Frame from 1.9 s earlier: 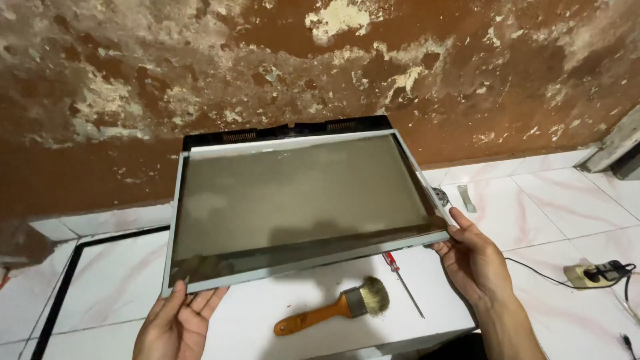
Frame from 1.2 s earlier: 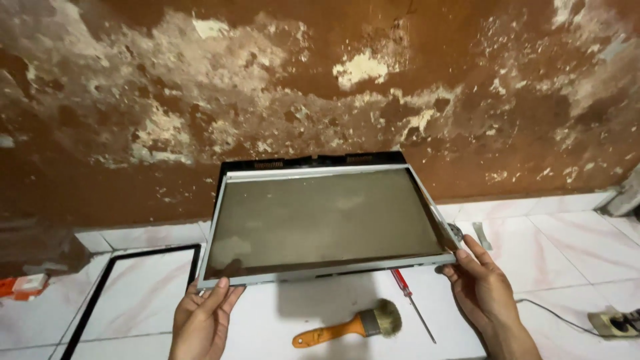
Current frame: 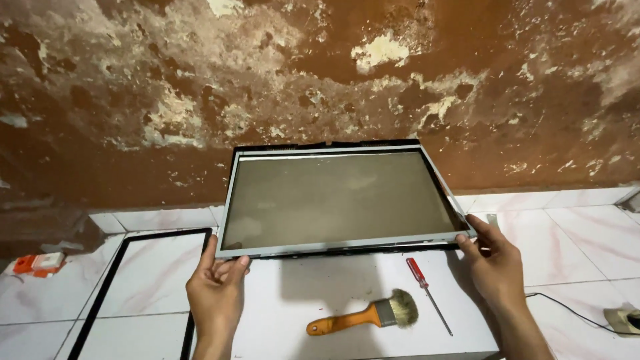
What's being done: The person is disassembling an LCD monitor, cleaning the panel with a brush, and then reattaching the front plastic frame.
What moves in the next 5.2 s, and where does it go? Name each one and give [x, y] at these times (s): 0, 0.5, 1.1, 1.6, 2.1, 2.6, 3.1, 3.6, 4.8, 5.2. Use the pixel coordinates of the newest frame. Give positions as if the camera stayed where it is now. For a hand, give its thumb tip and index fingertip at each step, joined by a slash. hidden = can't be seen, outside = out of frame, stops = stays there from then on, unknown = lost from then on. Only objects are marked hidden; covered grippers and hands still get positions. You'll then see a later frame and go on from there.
left hand: [245, 263]/[210, 243] [240, 262]/[225, 243] [238, 264]/[216, 246] [250, 255]/[239, 227] [322, 255]/[336, 233] [320, 256]/[335, 239] [322, 260]/[340, 236] [314, 256]/[332, 236] [250, 270]/[277, 241] [211, 268]/[234, 239]
right hand: [461, 240]/[469, 220] [452, 246]/[463, 227] [452, 241]/[461, 224] [443, 248]/[459, 223] [401, 251]/[392, 224] [401, 250]/[393, 226] [403, 255]/[388, 227] [404, 245]/[393, 225] [428, 253]/[408, 216] [454, 254]/[449, 225]

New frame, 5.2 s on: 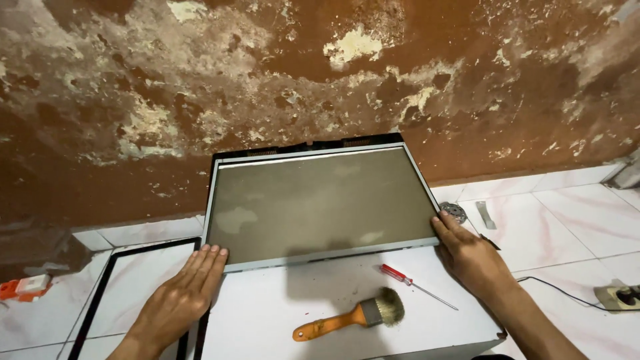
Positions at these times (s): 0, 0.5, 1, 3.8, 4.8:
LCD panel with silver metal frame: [320, 204] [318, 206] [316, 206] [301, 207] [319, 209]
left hand: [200, 283]/[221, 252] [205, 286]/[214, 254] [203, 280]/[200, 249] [212, 290]/[202, 253] [197, 227]/[196, 241]
right hand: [443, 246]/[437, 218] [442, 250]/[437, 220] [440, 253]/[438, 221] [475, 317]/[479, 315] [453, 241]/[445, 239]

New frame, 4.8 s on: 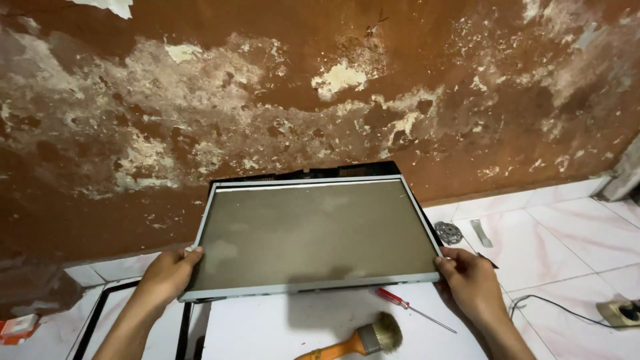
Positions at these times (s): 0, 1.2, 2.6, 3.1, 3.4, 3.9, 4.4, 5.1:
LCD panel with silver metal frame: [314, 233] [316, 225] [327, 237] [322, 243] [318, 248] [309, 250] [315, 249] [313, 254]
left hand: [196, 253]/[195, 267] [181, 270]/[184, 269] [126, 205]/[133, 188] [129, 208]/[142, 210] [126, 210]/[135, 223] [172, 228]/[149, 216] [171, 221]/[153, 221] [164, 222]/[147, 222]
right hand: [443, 261]/[436, 259] [457, 256]/[451, 246] [457, 256]/[454, 253] [456, 259]/[453, 253] [513, 172]/[494, 168] [510, 156]/[495, 146] [494, 169]/[481, 167] [521, 161]/[495, 147]

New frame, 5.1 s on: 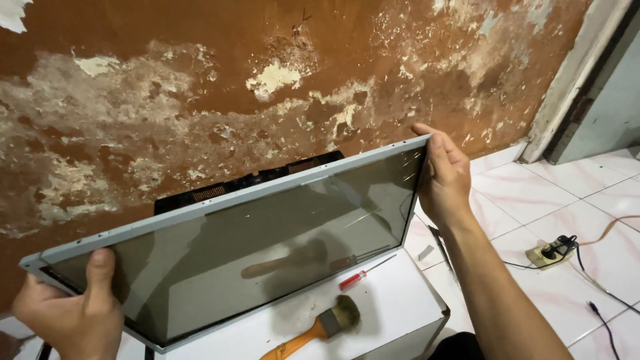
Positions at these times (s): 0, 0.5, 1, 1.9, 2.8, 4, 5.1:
LCD panel with silver metal frame: [265, 254] [265, 247] [267, 251] [276, 241] [291, 230] [290, 231] [276, 236]
left hand: [100, 252]/[80, 256] [44, 249]/[78, 243] [50, 257]/[78, 273] [89, 293]/[125, 290] [130, 312]/[166, 337] [114, 328]/[165, 328] [162, 316]/[150, 313]
right hand: [436, 137]/[415, 128] [434, 136]/[416, 136] [430, 136]/[415, 135] [419, 188]/[408, 216] [421, 188]/[405, 217] [415, 195]/[409, 224] [404, 203]/[409, 234]

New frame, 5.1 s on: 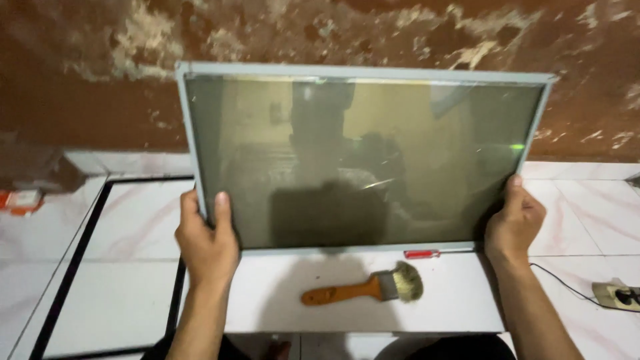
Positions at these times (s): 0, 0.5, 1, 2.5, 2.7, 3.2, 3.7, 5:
LCD panel with silver metal frame: [358, 163] [366, 135] [348, 123] [344, 153] [344, 149] [345, 155] [343, 155] [342, 162]
left hand: [221, 201]/[209, 193] [203, 168]/[196, 162] [230, 137]/[219, 146] [223, 150]/[220, 151] [221, 146]/[217, 142] [222, 155]/[217, 143] [216, 159]/[216, 143] [216, 158]/[215, 142]
right hand: [518, 181]/[505, 218] [530, 150]/[520, 149] [480, 132]/[471, 135] [461, 149]/[463, 155] [464, 151]/[464, 156] [460, 156]/[462, 165] [463, 155]/[466, 164] [459, 163]/[469, 154]

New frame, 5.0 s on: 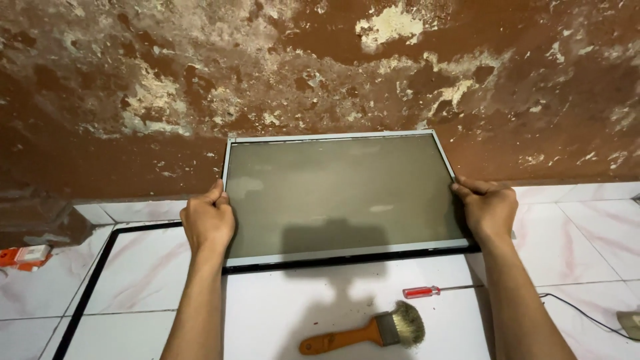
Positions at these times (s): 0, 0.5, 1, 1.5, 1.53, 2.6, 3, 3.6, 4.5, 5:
left hand: [221, 199]/[219, 184] [222, 200]/[224, 181] [224, 197]/[226, 177] [233, 165]/[222, 171] [234, 158]/[222, 166] [274, 143]/[240, 126] [294, 153]/[267, 135] [302, 155]/[274, 133] [301, 160]/[275, 136] [302, 160]/[274, 137]
right hand: [453, 189]/[462, 179] [446, 187]/[456, 184] [456, 180]/[451, 175] [446, 179]/[448, 184] [447, 177]/[449, 186] [450, 170]/[454, 181] [422, 126]/[438, 142] [426, 129]/[440, 139] [318, 127]/[331, 138] [317, 126]/[331, 139]

